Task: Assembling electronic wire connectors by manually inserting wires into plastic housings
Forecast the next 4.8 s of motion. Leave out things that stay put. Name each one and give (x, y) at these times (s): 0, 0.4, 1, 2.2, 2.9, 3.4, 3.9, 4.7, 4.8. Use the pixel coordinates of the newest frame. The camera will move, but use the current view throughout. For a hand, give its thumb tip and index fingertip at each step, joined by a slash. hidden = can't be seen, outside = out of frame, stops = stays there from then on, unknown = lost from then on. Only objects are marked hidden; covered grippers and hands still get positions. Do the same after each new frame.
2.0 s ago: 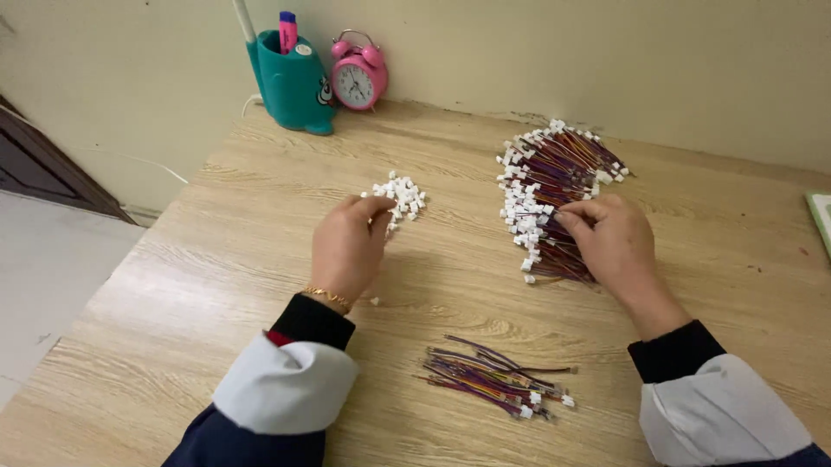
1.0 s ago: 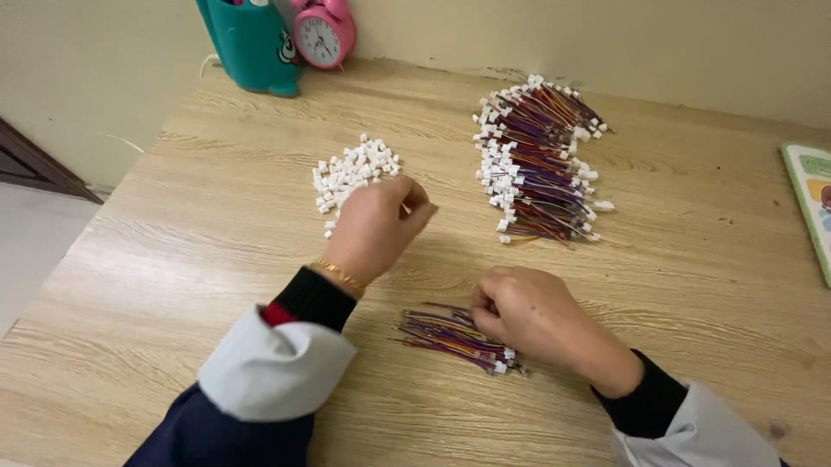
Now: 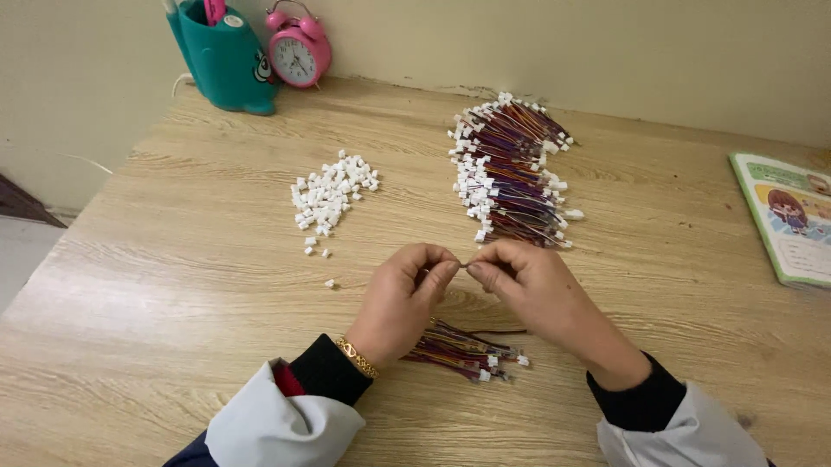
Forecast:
purple wire pair: (465, 266) (462, 261) (462, 263) (460, 271) (462, 275) (507, 192) hidden hidden hidden
dark brown wire pair: (497, 332) (497, 332) (497, 332) (497, 332) (497, 332) (497, 332) (497, 332) (473, 297) (472, 298)
white plastic connector housing: hidden hidden (442, 257) (444, 269) (452, 275) (492, 188) hidden hidden hidden
left hand: (450, 264)/(454, 265) (447, 260)/(453, 262) (429, 248)/(441, 247) (434, 250)/(443, 264) (447, 256)/(447, 272) (396, 227)/(396, 220) (436, 272)/(443, 267) (451, 294)/(451, 284) (448, 296)/(449, 290)
right hand: (473, 264)/(467, 271) (472, 260)/(470, 272) (471, 259)/(468, 267) (469, 271)/(470, 278) (468, 272)/(469, 277) (510, 187)/(510, 186) (505, 280)/(502, 279) (495, 306)/(507, 300) (492, 304)/(504, 302)

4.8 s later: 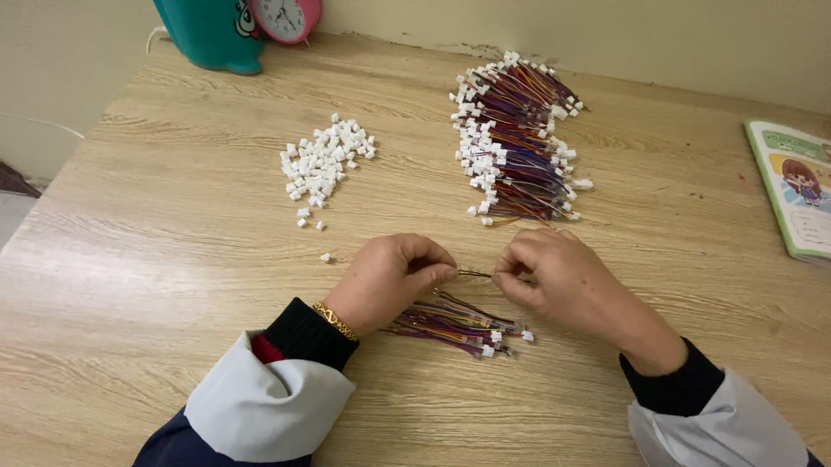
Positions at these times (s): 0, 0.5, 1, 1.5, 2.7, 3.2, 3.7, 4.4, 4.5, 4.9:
dark brown wire pair: (478, 274) (473, 252) (526, 228) (534, 227) (506, 194) (495, 201) (485, 199) stops
left hand: (451, 271)/(451, 264) (451, 250)/(451, 248) (467, 215)/(474, 197) (461, 209)/(458, 199) (450, 210)/(458, 193) (457, 216)/(461, 198) (457, 210)/(461, 197) (453, 207)/(461, 194) stops
right hand: (496, 279)/(508, 277) (480, 256)/(481, 256) (513, 234)/(510, 238) (514, 230)/(510, 231) (491, 201)/(499, 216) (486, 208)/(490, 216) (486, 201)/(478, 206) (479, 203)/(481, 211) (477, 204)/(484, 211) (475, 205)/(468, 207)

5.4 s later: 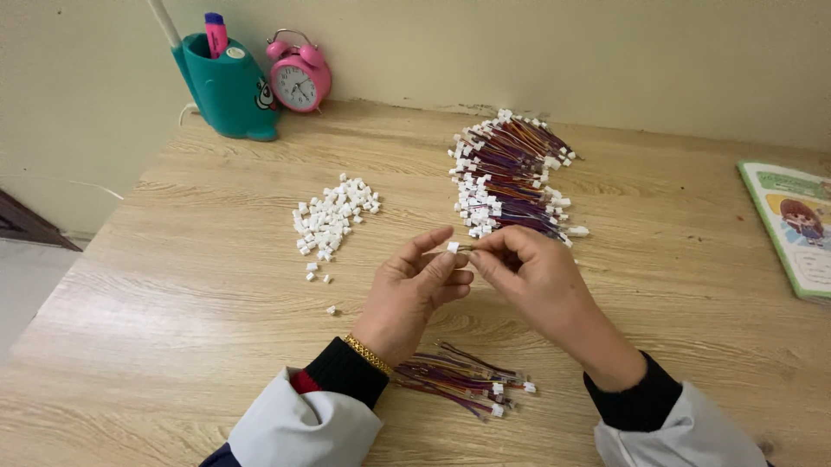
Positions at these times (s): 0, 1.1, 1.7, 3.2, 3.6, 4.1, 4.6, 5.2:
brown wire pair: (473, 358) (474, 355) (464, 299) (475, 277) (477, 283) stops
left hand: (451, 254)/(453, 233) (450, 329)/(442, 330) (459, 301)/(459, 289) (442, 269)/(452, 264) (441, 274)/(455, 269) stops
right hand: (475, 255)/(473, 249) (470, 304)/(463, 300) (476, 304)/(468, 303) (491, 285)/(485, 284) (490, 285)/(488, 288) (491, 283)/(491, 286) (494, 283)/(493, 287) (491, 288)/(492, 295)

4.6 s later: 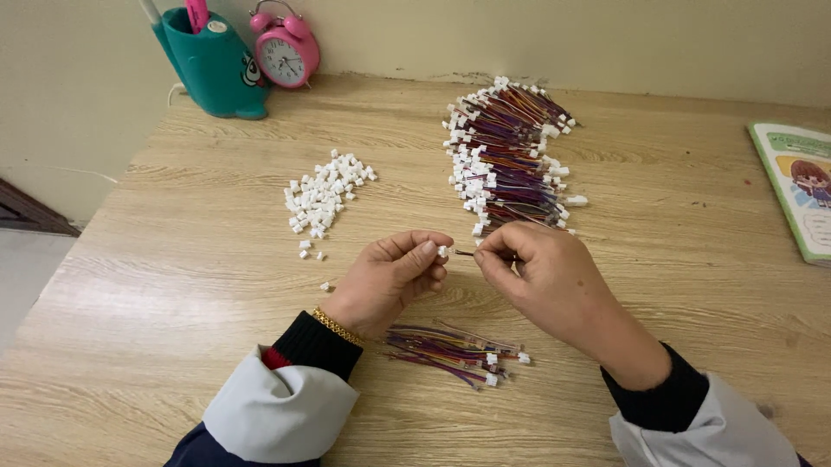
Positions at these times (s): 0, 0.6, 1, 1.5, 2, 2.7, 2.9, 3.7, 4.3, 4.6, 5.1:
brown wire pair: (467, 253) (468, 257) (466, 257) (467, 260) (490, 225) (502, 183) hidden hidden hidden hidden hidden
pale pink wire pair: (464, 333) (464, 333) (464, 333) (464, 333) (464, 333) (464, 333) (464, 333) (461, 332) (459, 287) (452, 270) (448, 250)
white plastic connector housing: (443, 252) (445, 254) (445, 255) (451, 259) (475, 230) (489, 183) hidden hidden hidden hidden hidden
left hand: (433, 246)/(448, 243) (438, 247)/(450, 243) (437, 248)/(452, 246) (443, 251)/(455, 248) (426, 232)/(424, 216) (357, 196)/(354, 197) (354, 194)/(352, 196) (429, 273)/(434, 267) (443, 284)/(449, 279) (440, 265)/(445, 267) (431, 253)/(441, 254)
right hand: (484, 253)/(483, 257) (481, 259)/(483, 265) (477, 261)/(483, 264) (477, 260)/(481, 267) (490, 224)/(487, 221) (509, 185)/(506, 177) (476, 243)/(471, 239) (457, 331)/(474, 327) (466, 299)/(490, 300) (463, 279)/(471, 280) (457, 252)/(458, 258)

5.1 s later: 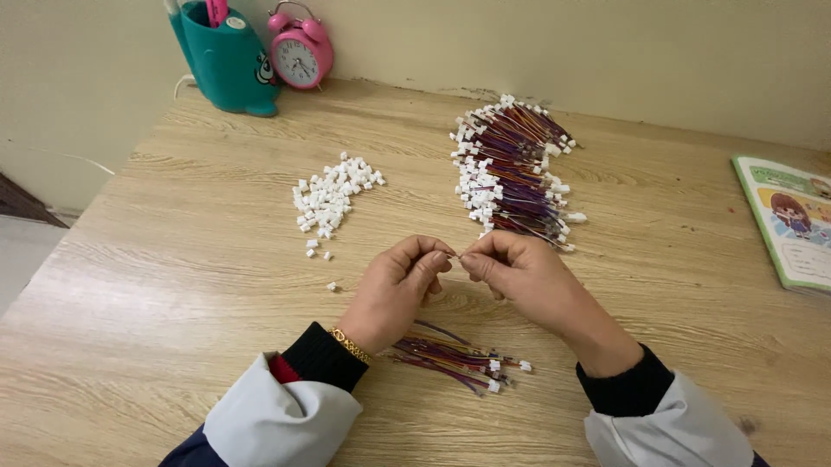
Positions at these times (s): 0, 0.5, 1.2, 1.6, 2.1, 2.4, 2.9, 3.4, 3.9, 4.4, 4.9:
pale pink wire pair: (457, 256) (454, 261) (454, 260) (452, 261) (453, 261) (457, 262) (455, 263) (454, 260) (502, 195) hidden hidden
purple wire pair: (445, 332) (445, 332) (445, 332) (445, 332) (445, 332) (445, 332) (445, 332) (445, 332) (445, 332) (441, 317) (433, 270)
white plastic connector housing: hidden (431, 250) (438, 255) (434, 255) (437, 255) (440, 254) (443, 255) (442, 253) (490, 193) hidden hidden
left hand: (440, 257)/(449, 259) (420, 237)/(435, 242) (430, 244)/(444, 245) (421, 244)/(438, 248) (423, 244)/(439, 247) (428, 244)/(443, 248) (431, 245)/(442, 248) (433, 245)/(443, 246) (423, 313)/(414, 300) (416, 311)/(406, 304) (418, 265)/(418, 251)
right hand: (466, 257)/(467, 264) (466, 263)/(464, 270) (464, 265)/(466, 271) (464, 266)/(467, 270) (466, 264)/(463, 270) (468, 266)/(468, 273) (462, 262)/(464, 271) (459, 261)/(461, 266) (504, 195)/(505, 191) (464, 261)/(452, 259) (471, 277)/(472, 285)

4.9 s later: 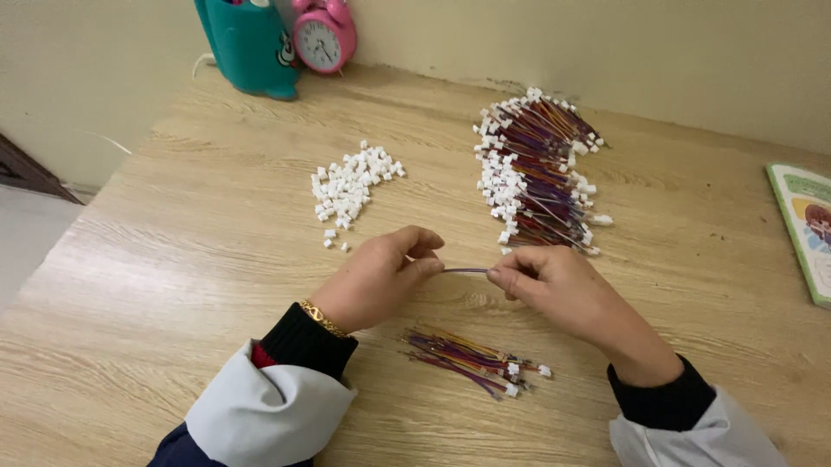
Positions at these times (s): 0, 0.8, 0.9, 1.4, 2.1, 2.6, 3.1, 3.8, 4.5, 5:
purple wire pair: (466, 270) (480, 269) (479, 265) (487, 259) (491, 257) (508, 248) (498, 254) (498, 256) (497, 259) (492, 260)
left hand: (440, 261)/(440, 247) (467, 272)/(468, 267) (469, 272)/(472, 266) (394, 173)/(399, 164) (402, 177)/(404, 170) (444, 185)/(439, 187) (460, 237)/(471, 235) (461, 240)/(476, 238) stops
right hand: (494, 276)/(494, 285) (494, 259)/(487, 261) (487, 261)/(479, 264) (494, 261)/(491, 268) (489, 261)/(492, 270) (504, 255)/(504, 256) (500, 260)/(500, 264) (498, 259)/(498, 261) (498, 262)/(501, 269) (500, 261)/(500, 268)

